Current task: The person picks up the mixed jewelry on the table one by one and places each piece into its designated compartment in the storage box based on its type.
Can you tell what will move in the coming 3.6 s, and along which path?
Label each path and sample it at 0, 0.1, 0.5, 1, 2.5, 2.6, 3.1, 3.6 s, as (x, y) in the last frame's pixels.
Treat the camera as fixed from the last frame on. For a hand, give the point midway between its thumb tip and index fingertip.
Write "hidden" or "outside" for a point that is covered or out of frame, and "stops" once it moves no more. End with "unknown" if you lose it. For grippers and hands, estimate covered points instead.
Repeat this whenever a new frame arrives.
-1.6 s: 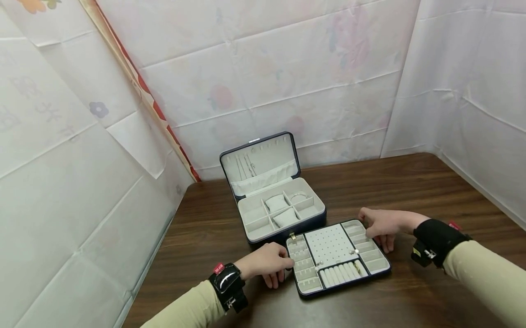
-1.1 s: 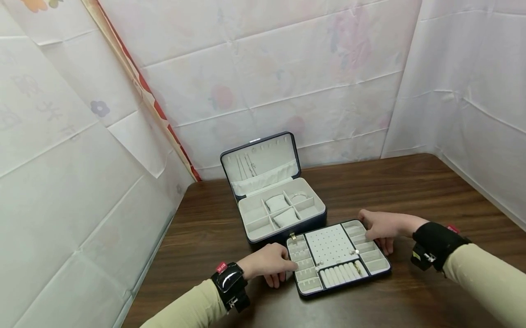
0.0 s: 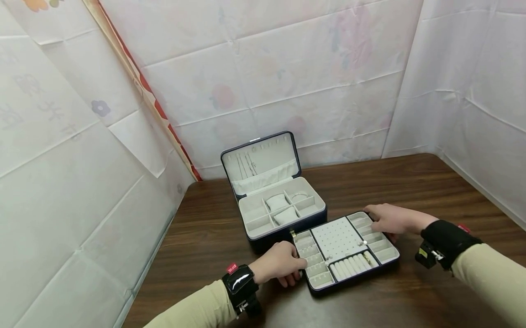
jewelry tray with white compartments: (344, 251) (346, 249) (350, 241) (355, 238) (344, 215) (339, 213) (319, 207) (306, 202)
left hand: (295, 271) (297, 270) (305, 262) (311, 260) (295, 235) (290, 232) (270, 225) (259, 219)
right hand: (360, 221) (361, 219) (366, 211) (370, 207) (361, 185) (356, 183) (338, 178) (326, 173)

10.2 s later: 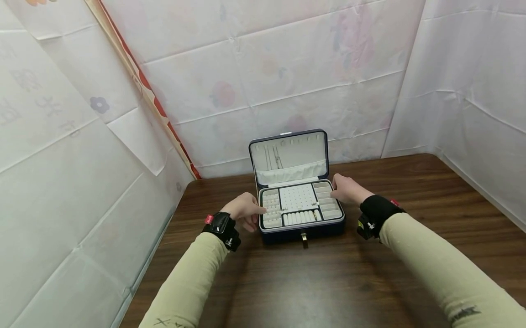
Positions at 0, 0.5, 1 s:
left hand: (255, 216) (254, 214) (245, 190)

